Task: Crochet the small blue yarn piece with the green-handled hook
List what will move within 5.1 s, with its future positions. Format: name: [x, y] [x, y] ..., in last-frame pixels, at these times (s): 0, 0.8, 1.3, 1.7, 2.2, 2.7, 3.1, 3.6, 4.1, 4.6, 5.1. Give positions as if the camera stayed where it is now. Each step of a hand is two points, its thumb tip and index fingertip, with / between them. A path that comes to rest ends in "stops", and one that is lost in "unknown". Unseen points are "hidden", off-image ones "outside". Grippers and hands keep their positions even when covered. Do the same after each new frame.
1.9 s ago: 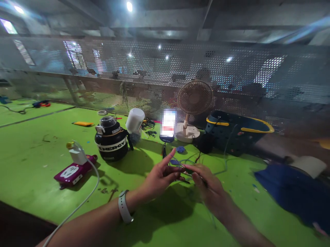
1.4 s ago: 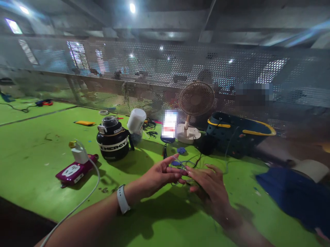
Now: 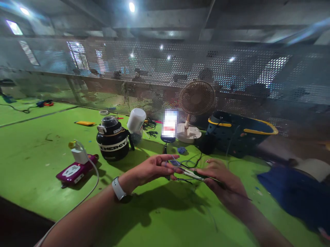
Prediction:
green-handled crochet hook: [212, 179] [214, 181] [215, 180] [218, 176] [205, 169] [206, 172] [196, 182] [194, 175] [207, 172] [207, 177] [207, 182]
small blue yarn piece: [179, 169] [179, 170] [179, 170] [180, 170] [180, 170] [178, 170] [183, 176] [182, 170] [182, 170] [184, 174] [187, 179]
left hand: [172, 171]/[180, 157] [173, 173]/[179, 155] [173, 172]/[180, 154] [173, 174]/[181, 158] [175, 177]/[183, 158] [176, 174]/[176, 149] [181, 193]/[190, 162] [181, 167]/[173, 145] [183, 172]/[176, 148] [185, 178]/[180, 150] [187, 185]/[184, 154]
right hand: [204, 181]/[195, 172] [204, 179]/[195, 172] [204, 178]/[196, 173] [209, 172]/[201, 172] [205, 164]/[198, 165] [204, 167]/[197, 165] [184, 179]/[181, 177] [185, 179]/[184, 183] [197, 171]/[193, 162] [196, 174]/[193, 167] [196, 177]/[192, 171]

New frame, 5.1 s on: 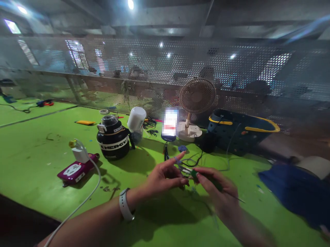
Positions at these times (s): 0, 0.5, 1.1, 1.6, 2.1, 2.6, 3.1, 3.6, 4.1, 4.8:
green-handled crochet hook: [208, 180] [196, 177] [203, 184] [205, 184] [199, 175] [188, 178] [200, 174] [216, 165] [234, 157] [186, 185]
small blue yarn piece: [188, 178] [177, 178] [186, 173] [182, 166] [176, 159] [177, 164] [182, 167] [188, 160] [189, 153] [178, 175]
left hand: [188, 184]/[185, 153] [176, 184]/[186, 160] [186, 176]/[184, 153] [178, 164]/[179, 166] [176, 159]/[175, 147] [178, 163]/[176, 150] [180, 161]/[178, 149] [173, 156]/[172, 156] [161, 145]/[162, 144] [184, 168]/[195, 177]
right hand: [197, 176]/[193, 170] [198, 174]/[194, 172] [193, 179]/[187, 174] [196, 179]/[190, 172] [186, 174]/[184, 169] [180, 176]/[178, 173] [188, 173]/[189, 176] [202, 158]/[203, 160] [217, 150]/[221, 150] [185, 188]/[178, 188]

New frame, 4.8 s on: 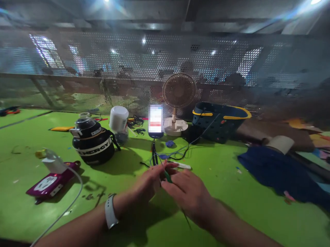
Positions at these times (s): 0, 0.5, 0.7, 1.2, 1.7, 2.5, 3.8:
green-handled crochet hook: [169, 179] [196, 153] [180, 168] [177, 174] [180, 172] [187, 183] [189, 166]
small blue yarn piece: [162, 171] [164, 164] [165, 167] [163, 186] [165, 174] [167, 171] [167, 168]
left hand: [167, 162]/[178, 169] [160, 154]/[161, 169] [163, 157]/[162, 175] [173, 192]/[157, 213] [168, 168]/[161, 181] [164, 167]/[167, 178] [168, 168]/[164, 169]
right hand: [167, 182]/[161, 183] [190, 146]/[187, 155] [168, 172]/[166, 156] [167, 177]/[169, 184] [169, 178]/[170, 181] [174, 177]/[173, 184] [176, 161]/[173, 161]

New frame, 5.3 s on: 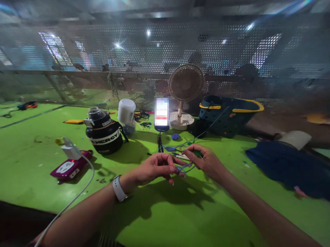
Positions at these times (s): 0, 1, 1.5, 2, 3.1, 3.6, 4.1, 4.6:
green-handled crochet hook: [196, 153] [200, 149] [193, 159] [194, 158] [199, 150] [203, 156] [194, 170] [192, 164]
small blue yarn piece: [183, 167] [185, 165] [182, 169] [181, 167] [186, 166] [170, 146] [170, 149] [171, 155]
left hand: [177, 169]/[173, 170] [178, 172]/[174, 172] [179, 173]/[174, 172] [177, 166]/[178, 172] [182, 171]/[177, 174] [167, 147]/[167, 149] [166, 147]/[168, 149] [162, 143]/[170, 159]
right hand: [183, 152]/[184, 156] [187, 146]/[188, 151] [180, 157]/[185, 167] [181, 157]/[186, 164] [187, 145]/[184, 149] [192, 155]/[188, 148] [183, 164]/[177, 162] [182, 165]/[175, 157]

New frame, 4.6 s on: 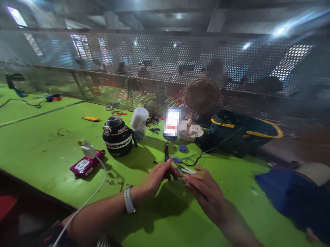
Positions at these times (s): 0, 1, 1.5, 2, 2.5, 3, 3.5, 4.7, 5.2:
green-handled crochet hook: [199, 187] [215, 153] [212, 150] [224, 154] [222, 156] [222, 157] [222, 158] [200, 166] [201, 171]
small blue yarn piece: [179, 172] [198, 160] [197, 155] [204, 155] [204, 157] [203, 154] [201, 155] [185, 160] [181, 159]
left hand: [171, 158]/[177, 175] [181, 168]/[187, 166] [154, 152]/[172, 162] [199, 154]/[199, 149] [202, 161]/[198, 158] [201, 159]/[195, 159] [194, 151]/[195, 156] [184, 160]/[187, 156] [180, 151]/[177, 154]
right hand: [189, 185]/[183, 177] [221, 153]/[221, 153] [216, 149]/[214, 148] [222, 151]/[220, 150] [217, 153]/[214, 153] [218, 153]/[215, 152] [215, 154]/[212, 152] [187, 164]/[187, 157] [187, 166]/[186, 162]

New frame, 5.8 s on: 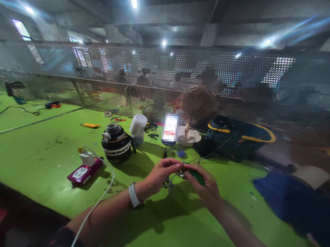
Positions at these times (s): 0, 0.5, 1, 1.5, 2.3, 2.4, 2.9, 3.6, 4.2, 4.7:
green-handled crochet hook: [197, 176] [198, 176] [202, 174] [208, 174] [229, 173] [231, 174] [222, 174] [223, 176] [211, 190] [198, 179]
small blue yarn piece: [181, 170] [182, 165] [184, 164] [186, 163] [201, 142] [206, 142] [202, 158] [203, 162] [187, 166] [184, 168]
left hand: [183, 166]/[182, 166] [180, 163]/[179, 162] [183, 165]/[183, 163] [174, 159]/[182, 156] [166, 152]/[175, 134] [184, 152]/[192, 146] [194, 159]/[198, 169] [203, 179]/[204, 185] [182, 157]/[194, 158] [186, 172]/[182, 157]
right hand: [184, 173]/[182, 168] [188, 171]/[186, 165] [189, 170]/[189, 166] [195, 168]/[194, 162] [216, 162]/[217, 158] [218, 163]/[219, 160] [210, 166]/[210, 162] [211, 167]/[212, 162] [200, 181]/[198, 177] [188, 172]/[188, 165]

